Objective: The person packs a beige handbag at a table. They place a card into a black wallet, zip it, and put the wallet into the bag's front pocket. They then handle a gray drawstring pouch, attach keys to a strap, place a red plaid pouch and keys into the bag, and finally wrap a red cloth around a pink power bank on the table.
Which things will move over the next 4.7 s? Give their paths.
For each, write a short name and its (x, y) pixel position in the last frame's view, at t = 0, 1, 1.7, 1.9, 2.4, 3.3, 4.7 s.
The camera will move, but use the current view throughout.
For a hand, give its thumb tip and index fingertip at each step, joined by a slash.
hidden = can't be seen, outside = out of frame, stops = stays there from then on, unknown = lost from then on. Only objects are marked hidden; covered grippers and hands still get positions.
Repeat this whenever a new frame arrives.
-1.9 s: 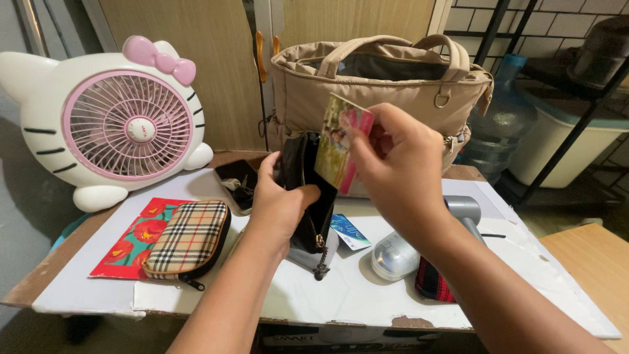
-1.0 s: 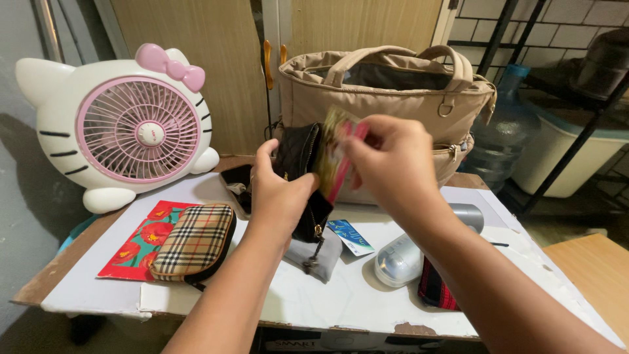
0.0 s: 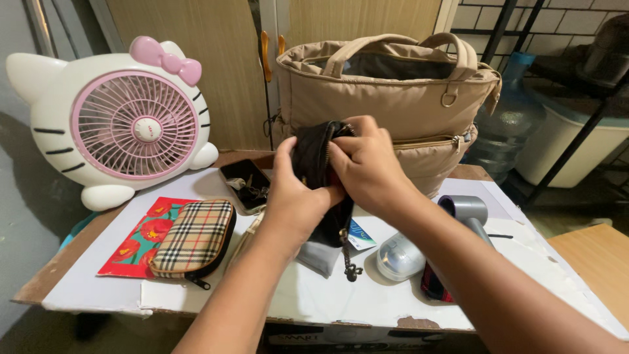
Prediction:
blue and white card: (358, 235) (350, 224) (352, 130) (350, 138) (348, 156) (331, 152) hidden
black quilted wallet: (319, 177) (245, 210) (291, 202) (311, 200) (317, 200) (327, 186) (314, 197)
left hand: (346, 184)/(299, 135) (247, 191)/(233, 187) (296, 186)/(274, 170) (318, 184)/(285, 162) (323, 169)/(286, 159) (332, 151)/(292, 138) (316, 127)/(333, 160)
right hand: (328, 147)/(326, 149) (356, 246)/(360, 218) (366, 139)/(367, 131) (359, 141)/(362, 137) (357, 159)/(361, 163) (342, 180)/(346, 174) (335, 166)/(325, 163)

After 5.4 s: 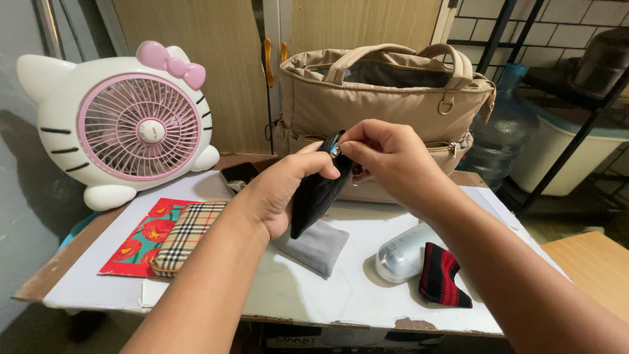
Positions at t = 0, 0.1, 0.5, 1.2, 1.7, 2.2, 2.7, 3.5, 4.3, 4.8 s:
black quilted wallet: (316, 187) (316, 186) (318, 192) (326, 197) (316, 196) (333, 177) (382, 161) (428, 151) (397, 124) (397, 107)
beige handbag: (382, 119) (382, 119) (382, 119) (382, 119) (382, 119) (382, 119) (382, 119) (369, 122) (363, 123) (363, 121)
left hand: (330, 169)/(345, 153) (329, 169)/(344, 154) (318, 174)/(333, 156) (320, 186)/(349, 168) (303, 179)/(334, 166) (345, 214)/(328, 162) (341, 164)/(327, 139) (338, 165)/(344, 153) (340, 190)/(350, 161) (333, 182)/(345, 161)
right hand: (345, 145)/(341, 150) (346, 145)/(343, 148) (362, 143)/(359, 145) (377, 148)/(373, 154) (376, 167)/(364, 169) (353, 155)/(328, 171) (406, 156)/(401, 142) (453, 139)/(435, 127) (418, 111)/(420, 90) (425, 98)/(416, 74)

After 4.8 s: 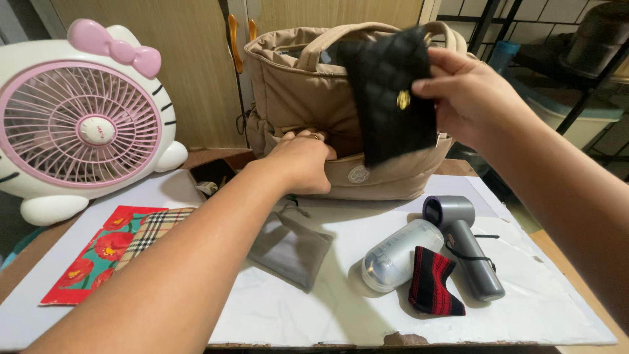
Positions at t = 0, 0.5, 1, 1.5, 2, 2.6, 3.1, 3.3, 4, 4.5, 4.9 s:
black quilted wallet: (389, 95) (339, 119) (346, 107) (343, 112) (331, 144) (332, 146) (329, 163) (328, 165) (340, 165) (321, 179) hidden
beige handbag: (350, 112) (360, 114) (359, 114) (357, 115) (364, 113) (364, 109) (365, 113) stops
left hand: (317, 183)/(331, 157) (314, 184)/(335, 168) (323, 225)/(338, 194) (315, 216)/(337, 188) (310, 199)/(332, 166) (306, 196)/(331, 185) (305, 202)/(327, 177) (305, 204)/(328, 184) (318, 219)/(336, 206) (313, 212)/(327, 206) (317, 203)/(321, 208)
right hand: (421, 85)/(411, 56) (359, 138)/(357, 85) (365, 113)/(370, 69) (365, 117)/(367, 75) (362, 152)/(341, 119) (359, 140)/(336, 114) (359, 173)/(333, 153) (353, 177)/(333, 153) (358, 160)/(343, 136) (338, 189)/(327, 179) (332, 180)/(335, 182)

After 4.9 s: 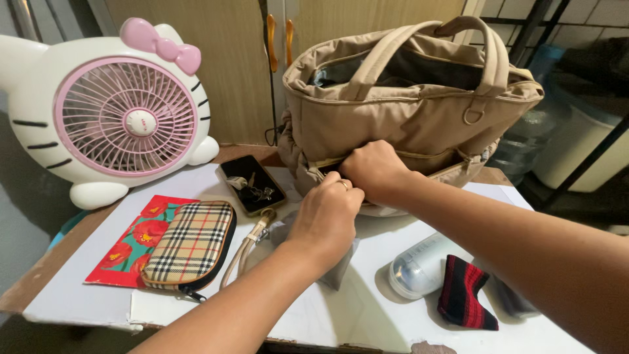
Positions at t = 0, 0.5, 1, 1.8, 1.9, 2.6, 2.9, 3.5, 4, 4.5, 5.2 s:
beige handbag: (401, 121) (399, 118) (399, 121) (398, 124) (399, 123) (401, 126) (397, 116) (397, 118) (389, 116) (395, 118) (395, 116)
left hand: (346, 206)/(350, 211) (351, 201)/(366, 179) (359, 209)/(371, 185) (351, 188)/(362, 187) (347, 190)/(358, 186) (354, 188)/(359, 190) (342, 162)/(350, 162) (346, 165)/(338, 156) (325, 143)/(323, 142) (327, 151)/(331, 141) (304, 165)/(336, 120)
right hand: (360, 182)/(362, 184) (391, 188)/(393, 181) (437, 227)/(423, 205) (434, 187)/(423, 185) (428, 191)/(425, 188) (425, 191)/(423, 186) (436, 166)/(430, 166) (435, 176)/(431, 149) (445, 155)/(441, 139) (449, 174)/(441, 150) (442, 186)/(434, 129)

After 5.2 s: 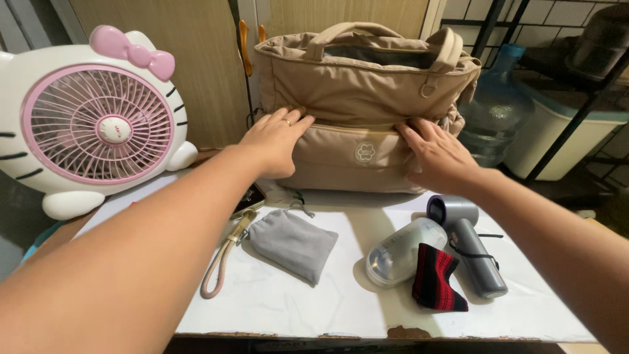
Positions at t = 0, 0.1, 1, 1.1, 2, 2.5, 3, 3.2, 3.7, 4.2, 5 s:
gray drawstring pouch: (292, 245) (292, 245) (292, 245) (292, 245) (268, 196) (280, 225) (283, 222) (285, 222) (288, 225) (301, 255) (301, 255)
bunch of keys: (224, 186) (224, 186) (224, 186) (224, 186) (224, 186) (224, 186) (242, 193) (242, 194) (230, 167) (276, 140) (313, 156)
left hand: (281, 160)/(310, 116) (279, 155)/(310, 116) (252, 188)/(265, 158) (247, 200)/(248, 178) (292, 186)/(287, 193) (288, 215)/(293, 216) (228, 192)/(235, 185) (225, 199)/(235, 193) (230, 167)/(224, 164) (255, 117)/(264, 123) (301, 144)/(310, 150)
right hand: (411, 174)/(401, 122) (414, 175)/(401, 122) (354, 202)/(348, 189) (315, 253)/(307, 211) (289, 230)/(309, 174) (288, 263)/(299, 196) (310, 257)/(309, 203) (311, 259)/(312, 204) (315, 259)/(310, 201) (320, 158)/(314, 159) (349, 135)/(342, 133)

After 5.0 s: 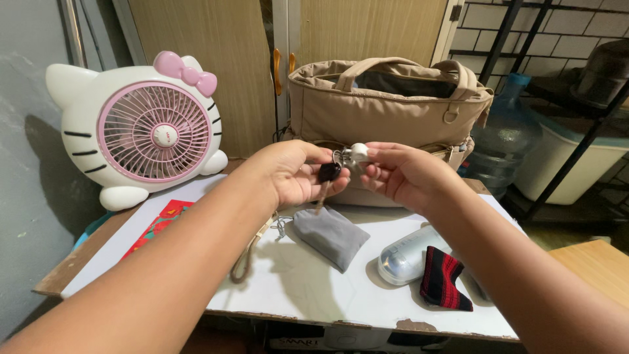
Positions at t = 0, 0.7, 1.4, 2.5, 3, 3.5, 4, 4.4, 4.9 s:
bunch of keys: (340, 164) (354, 192) (358, 185) (336, 178) (326, 172) (323, 168) (332, 164) (321, 152) (330, 152)
red and black striped cloth: (444, 281) (445, 289) (370, 171) (348, 167) (326, 183) (334, 194) (342, 149) (347, 189) (335, 176)
left hand: (329, 154)/(336, 160) (343, 177)/(346, 172) (345, 173)/(357, 162) (323, 157)/(329, 156) (314, 152)/(321, 149) (315, 160)/(317, 148) (318, 127)/(321, 131) (308, 138)/(315, 128) (322, 151)/(332, 135)
right hand: (372, 148)/(366, 146) (442, 287)/(442, 260) (362, 175)/(362, 163) (353, 174)/(346, 154) (340, 191)/(327, 179) (351, 203)/(340, 185) (351, 146)/(348, 128) (362, 188)/(352, 177) (343, 178)/(339, 164)

